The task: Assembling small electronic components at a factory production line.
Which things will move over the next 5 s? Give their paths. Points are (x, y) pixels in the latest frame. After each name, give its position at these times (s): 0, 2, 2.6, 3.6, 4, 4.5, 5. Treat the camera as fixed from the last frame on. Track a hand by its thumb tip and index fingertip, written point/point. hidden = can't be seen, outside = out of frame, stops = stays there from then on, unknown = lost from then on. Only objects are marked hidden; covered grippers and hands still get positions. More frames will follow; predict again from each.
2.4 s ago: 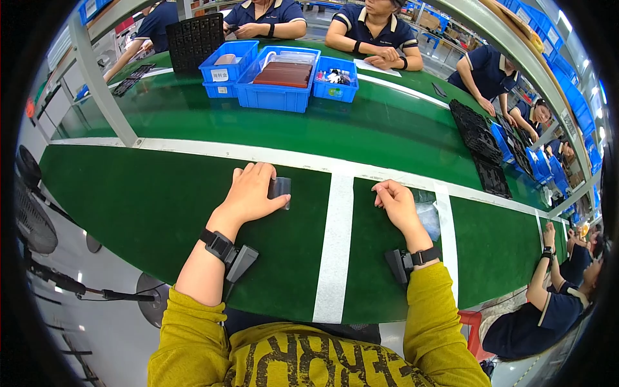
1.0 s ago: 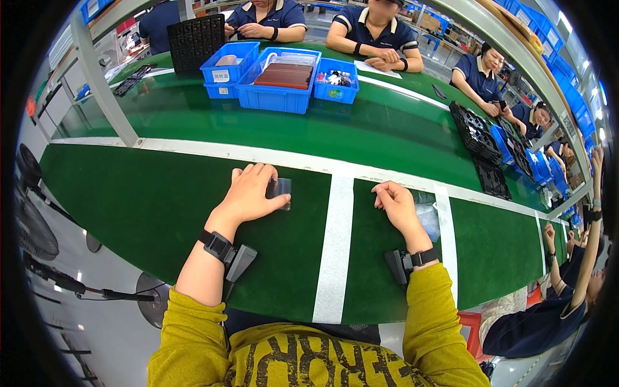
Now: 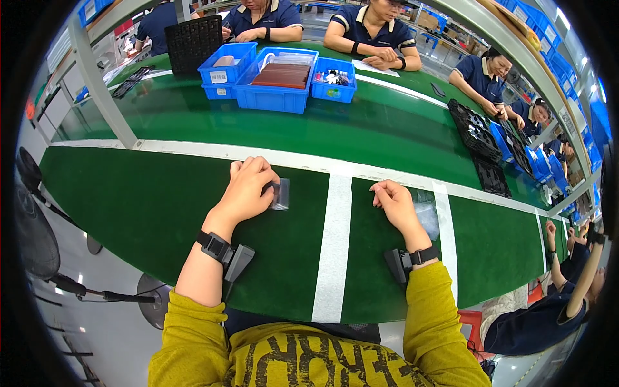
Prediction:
left hand: (268, 189)/(273, 182) (276, 199)/(278, 183) (263, 192)/(266, 180) (273, 217)/(275, 176) stops

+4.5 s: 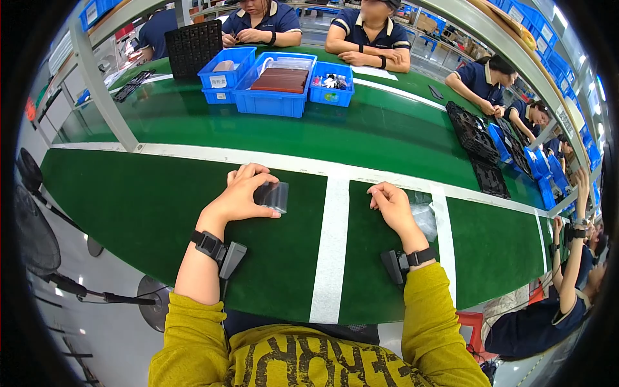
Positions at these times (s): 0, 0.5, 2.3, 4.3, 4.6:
left hand: (273, 218)/(276, 185) (273, 217)/(274, 181) (261, 201)/(260, 184) stops

